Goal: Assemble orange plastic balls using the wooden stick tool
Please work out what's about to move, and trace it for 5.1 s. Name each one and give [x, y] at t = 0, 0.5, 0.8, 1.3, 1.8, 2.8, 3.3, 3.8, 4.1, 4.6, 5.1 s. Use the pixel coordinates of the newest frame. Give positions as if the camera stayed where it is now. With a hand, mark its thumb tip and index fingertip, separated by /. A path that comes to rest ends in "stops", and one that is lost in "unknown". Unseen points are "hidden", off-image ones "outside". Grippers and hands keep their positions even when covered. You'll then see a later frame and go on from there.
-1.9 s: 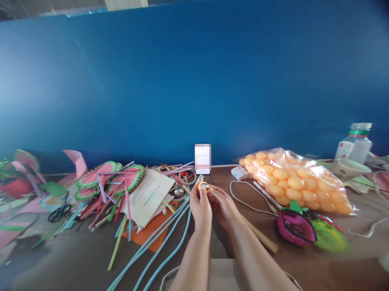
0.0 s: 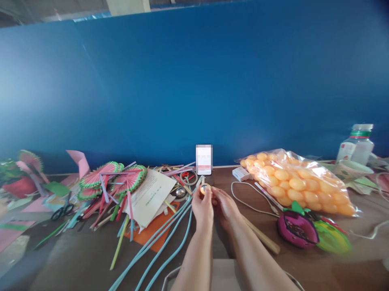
wooden-handled hammer: [247, 222] [247, 222] [247, 222] [247, 222] [247, 222] [247, 222] [236, 211] [239, 207] [243, 198] [242, 202] [240, 201]
left hand: [209, 185]/[210, 188] [209, 184]/[210, 189] [210, 185]/[210, 189] [212, 185]/[211, 189] [212, 185]/[211, 189] [211, 184]/[210, 185] [202, 183]/[202, 186] [196, 185]/[198, 187] [193, 185]/[197, 186] stops
right hand: [211, 188]/[211, 191] [210, 186]/[212, 194] [210, 186]/[212, 194] [211, 186]/[214, 195] [213, 185]/[216, 196] [212, 185]/[214, 191] [224, 202]/[225, 193] [229, 200]/[225, 192] [232, 194]/[227, 185] [231, 196]/[224, 188] [228, 195]/[221, 187]

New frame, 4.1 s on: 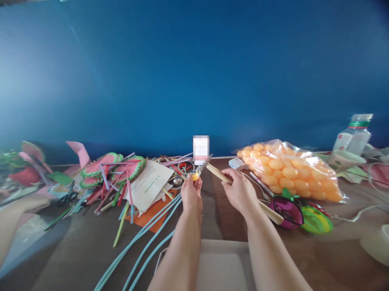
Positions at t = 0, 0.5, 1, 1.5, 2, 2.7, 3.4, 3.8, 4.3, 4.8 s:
wooden-handled hammer: [236, 185] [234, 188] [232, 188] [230, 189] [228, 188] [229, 189] [228, 191] [229, 190] [232, 195] [231, 198]
right hand: [226, 182]/[222, 173] [225, 183]/[218, 176] [222, 183]/[216, 175] [220, 184]/[214, 177] [220, 183]/[215, 176] [219, 183]/[214, 176] [219, 186]/[213, 179] [220, 185]/[215, 178] [222, 188]/[217, 182] [219, 191]/[216, 186]

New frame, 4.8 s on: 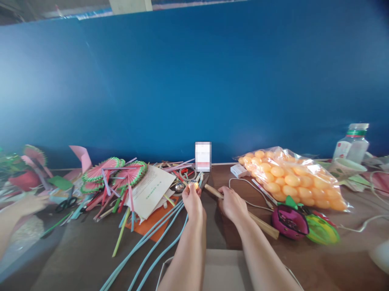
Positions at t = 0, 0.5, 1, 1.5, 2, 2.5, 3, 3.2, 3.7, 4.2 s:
orange ball with shiny metal cap: [195, 185] [196, 186] [196, 186] [197, 186] [198, 185] [206, 186] stops
wooden-handled hammer: [234, 205] [233, 206] [233, 207] [232, 208] [232, 209] [244, 218] stops
left hand: [190, 183]/[191, 184] [191, 183]/[192, 183] [193, 182]/[193, 184] [193, 183]/[194, 183] [195, 182]/[195, 183] [204, 181]/[205, 183] stops
right hand: [222, 198]/[218, 193] [222, 198]/[218, 193] [221, 199]/[218, 194] [222, 198]/[219, 194] [223, 198]/[218, 194] [215, 189]/[212, 180] [213, 191]/[208, 183] stops

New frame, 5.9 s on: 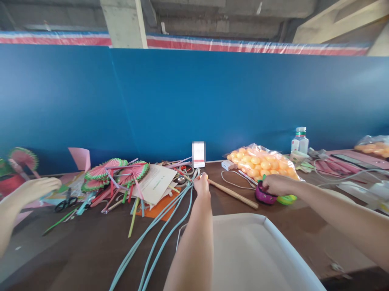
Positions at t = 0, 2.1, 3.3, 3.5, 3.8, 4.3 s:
left hand: [206, 173]/[204, 175] [203, 171]/[203, 175] [198, 170]/[201, 171] [197, 171]/[200, 170] [198, 168]/[201, 169] [201, 168]/[201, 168]
right hand: [269, 191]/[271, 192] [203, 171]/[206, 172] [208, 168]/[209, 168] [206, 169]/[207, 169] stops

